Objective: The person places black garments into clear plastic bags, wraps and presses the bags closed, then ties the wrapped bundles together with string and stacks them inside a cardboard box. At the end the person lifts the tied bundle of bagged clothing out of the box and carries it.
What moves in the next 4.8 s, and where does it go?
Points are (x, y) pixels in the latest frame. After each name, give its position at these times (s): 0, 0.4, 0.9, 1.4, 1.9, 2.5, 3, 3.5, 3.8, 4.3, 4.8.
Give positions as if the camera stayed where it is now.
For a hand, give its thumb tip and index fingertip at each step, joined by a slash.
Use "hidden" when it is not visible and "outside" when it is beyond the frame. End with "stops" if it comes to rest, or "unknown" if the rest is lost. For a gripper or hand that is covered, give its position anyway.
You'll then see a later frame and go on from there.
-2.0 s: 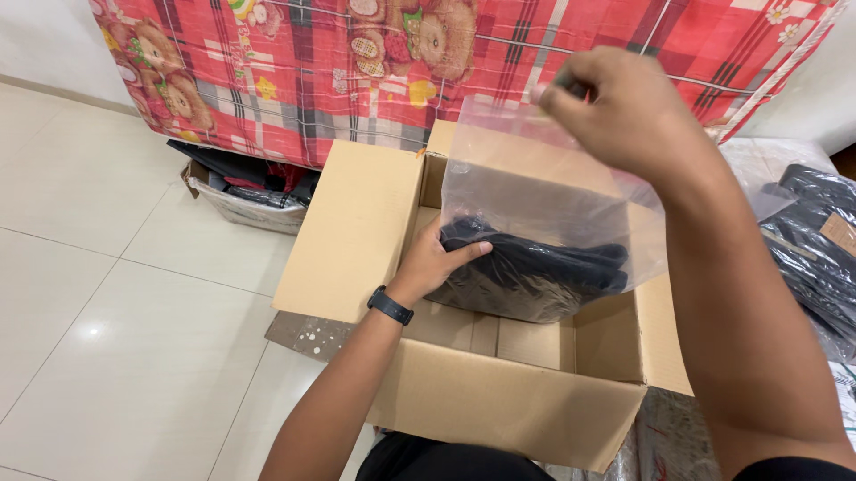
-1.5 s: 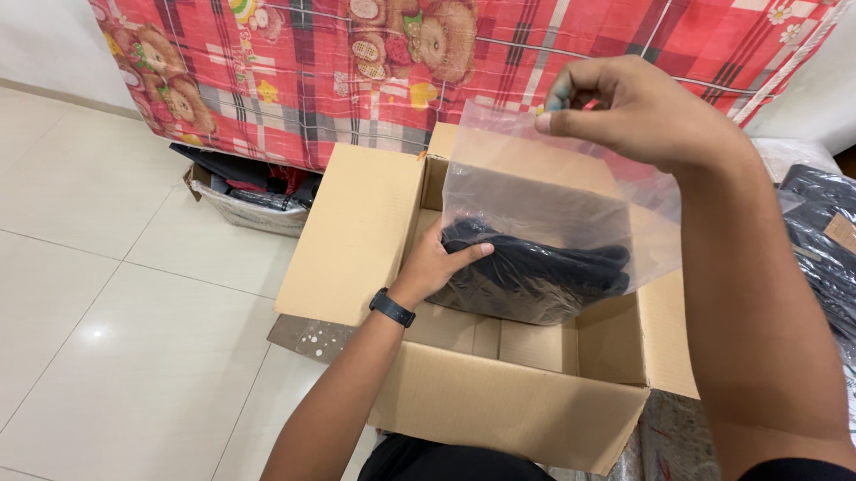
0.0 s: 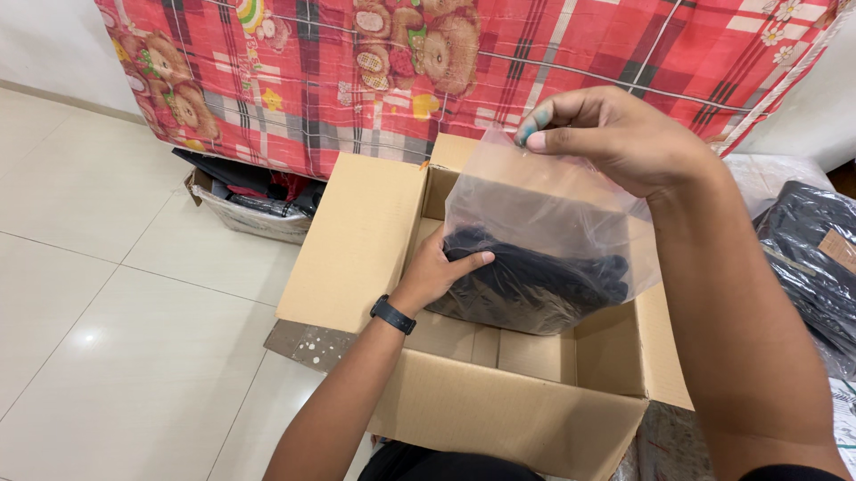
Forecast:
single black garment in clear plastic bag: (538, 270) (538, 273) (536, 274) (532, 271) (528, 309) (513, 364) (508, 372) (521, 384) (522, 395) (520, 393) (515, 394)
left hand: (488, 257)/(481, 224) (487, 259)/(482, 228) (495, 217)/(489, 191) (486, 162)/(493, 166) (453, 237)/(448, 233) (431, 324)/(419, 309) (436, 346)/(459, 349) (472, 385)/(479, 373) (474, 391)/(481, 376) (466, 355)/(461, 346) (474, 331)/(467, 339)
right hand: (537, 144)/(527, 141) (575, 94)/(570, 105) (559, 136)/(557, 143) (647, 107)/(648, 93) (633, 336)/(691, 306) (616, 369)/(660, 346) (598, 388)/(626, 359) (504, 331)/(500, 339) (480, 339)/(478, 348) (481, 337)/(480, 346) (480, 325)/(478, 339)

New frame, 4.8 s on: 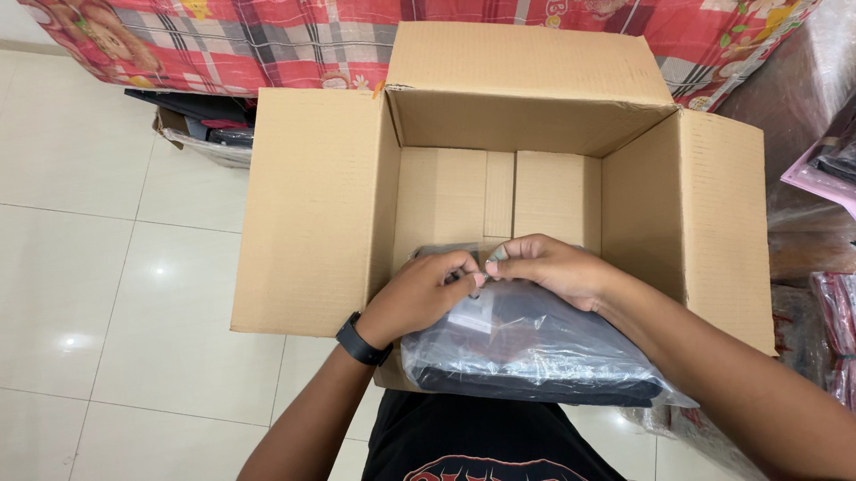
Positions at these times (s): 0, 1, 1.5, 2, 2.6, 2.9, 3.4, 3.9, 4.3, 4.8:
single black garment in clear plastic bag: (532, 341) (528, 338) (530, 337) (526, 326) (529, 325) (528, 324) (519, 324) (513, 316) (506, 302) (560, 162)
left hand: (481, 281)/(475, 287) (459, 305)/(460, 298) (459, 310)/(470, 302) (457, 299)/(469, 290) (469, 295)/(472, 288) (519, 262)/(504, 260) (562, 265)/(565, 265) (517, 239)/(496, 229) (449, 248)/(437, 219) (469, 187)/(460, 98)
right hand: (490, 267)/(490, 280) (477, 297)/(482, 298) (484, 288)/(484, 260) (609, 297)/(590, 272) (604, 278)/(618, 276) (593, 281)/(596, 281) (594, 274)/(596, 265) (583, 291)/(606, 267) (563, 269)/(570, 241) (642, 188)/(655, 138)

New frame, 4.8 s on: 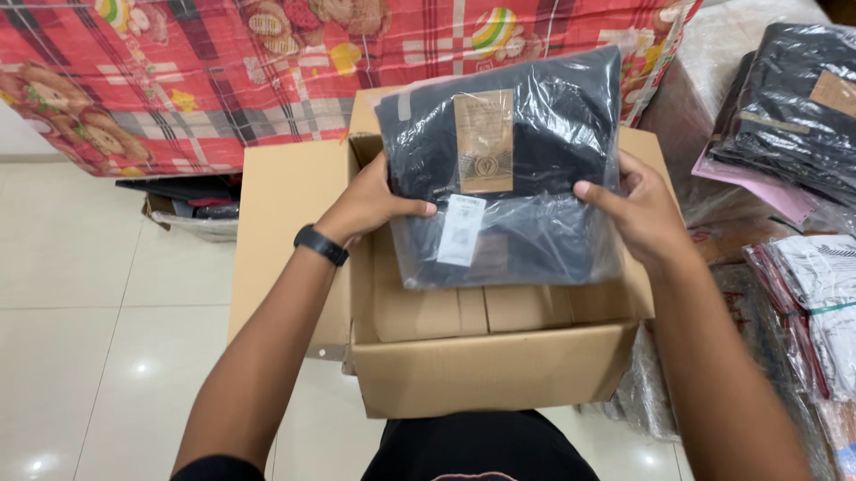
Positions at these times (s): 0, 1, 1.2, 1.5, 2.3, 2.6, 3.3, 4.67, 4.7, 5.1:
single black garment in clear plastic bag: (502, 176) (464, 257) (462, 260) (452, 264) (569, 212) stops
stack of bagged black garments: (796, 107) (796, 107) (796, 107) (796, 107) outside (803, 124) (806, 126) (838, 92) (845, 81) (689, 28)
left hand: (432, 210)/(415, 141) (463, 296)/(454, 280) (459, 298)/(455, 273) (449, 303)/(443, 279) (718, 134)/(689, 129) (683, 120)/(647, 107) (695, 116)/(674, 112) (711, 79)/(705, 98) (715, 71)/(708, 91) (546, 90)/(555, 99)
right hand: (576, 191)/(578, 151) (503, 291)/(501, 263) (521, 277)/(521, 249) (514, 256)/(519, 238) outside outside outside outside/(843, 144) outside/(850, 138) (794, 16)/(744, 17)

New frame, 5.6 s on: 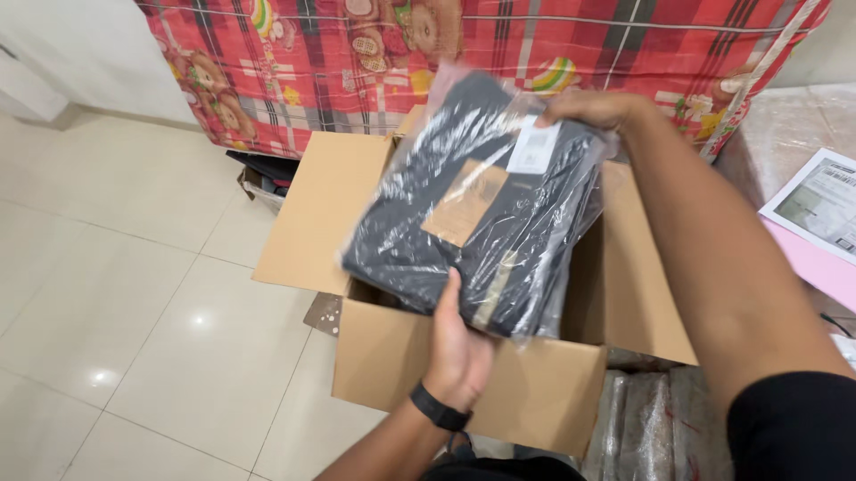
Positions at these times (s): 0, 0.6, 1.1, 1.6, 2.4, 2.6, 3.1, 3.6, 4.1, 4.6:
stack of bagged black garments: (479, 207) (479, 241) (482, 238) (486, 240) hidden hidden hidden hidden hidden (474, 246)
gray string: (557, 375) (557, 375) (557, 375) (557, 375) (557, 375) (557, 375) (557, 375) (529, 456) outside (625, 468)
left hand: (452, 269)/(487, 255) (514, 310)/(527, 305) (490, 272)/(492, 203) (495, 271)/(495, 211) (629, 477)/(630, 444) outside/(590, 459) (535, 458)/(533, 446) (525, 451)/(529, 444) (542, 451)/(544, 441) outside
right hand: (536, 122)/(529, 125) (515, 188)/(513, 154) (498, 300)/(502, 215) (505, 288)/(513, 226) (623, 464)/(636, 419) outside/(617, 460) (553, 469)/(559, 450) (536, 446)/(546, 447) (571, 459)/(573, 466) outside

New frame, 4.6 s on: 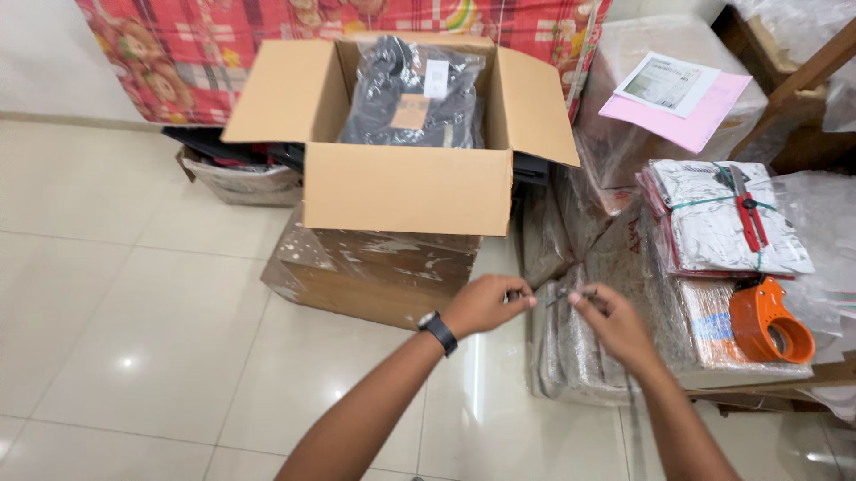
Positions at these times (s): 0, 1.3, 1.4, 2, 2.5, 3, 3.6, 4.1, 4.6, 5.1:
stack of bagged black garments: (415, 100) (415, 100) (415, 100) (415, 100) (409, 101) (415, 113) (419, 125) stops
gray string: (552, 297) (419, 13) (408, 22) (412, 60) (409, 55) (416, 60) (420, 88) stops
left hand: (532, 307)/(526, 304) (410, 72)/(408, 77) (405, 83)/(404, 90) (403, 109)/(401, 111) (397, 108)/(377, 107) (400, 118)/(390, 130) (415, 139)/(390, 135) (412, 130)/(376, 144) (409, 130)/(386, 151) (411, 134)/(386, 150)
right hand: (575, 304)/(574, 310) (430, 71)/(429, 75) (436, 79)/(437, 89) (475, 123)/(477, 127) (462, 120)/(486, 104) (468, 112)/(486, 90) (464, 126)/(503, 112) (460, 124)/(480, 135) (456, 127)/(475, 149) (457, 128)/(476, 141)

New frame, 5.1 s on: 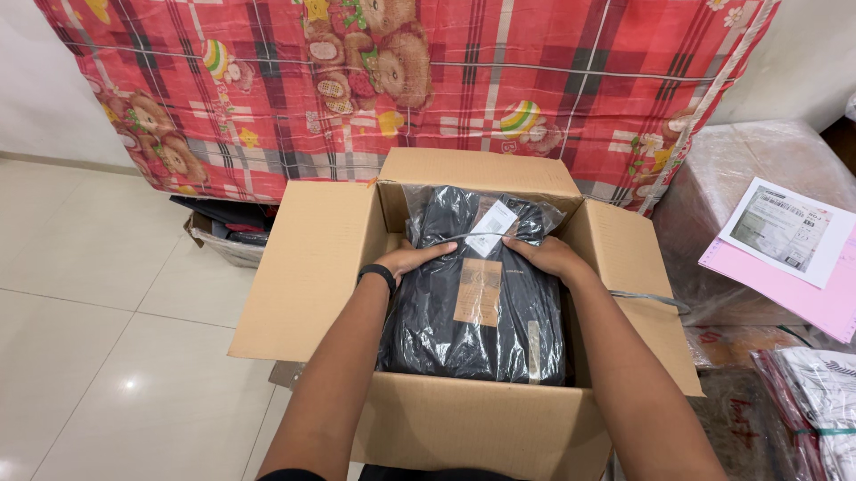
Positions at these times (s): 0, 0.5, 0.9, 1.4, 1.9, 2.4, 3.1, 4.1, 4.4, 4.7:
stack of bagged black garments: (476, 287) (476, 288) (473, 289) (480, 293) (481, 292) (495, 308) (498, 311) (499, 326) (498, 323) (492, 324)
gray string: (479, 234) (475, 232) (468, 229) (473, 232) (495, 212) (483, 137) (408, 268) (364, 341) (361, 345) (343, 354)
left hand: (453, 249)/(418, 247) (446, 229)/(405, 217) (428, 210)/(408, 220) (440, 218)/(422, 214) (453, 220)/(429, 211) (482, 230)/(456, 207) (493, 265)/(456, 216) (453, 297)/(447, 253) (439, 281)/(438, 233) (417, 282)/(423, 239)
right hand: (506, 241)/(524, 247) (504, 243)/(526, 232) (499, 248)/(536, 237) (504, 247)/(546, 236) (525, 230)/(532, 220) (502, 105)/(492, 131) (468, 209)/(470, 218) (540, 263)/(536, 261) (559, 274)/(555, 275) (553, 271)/(550, 272)

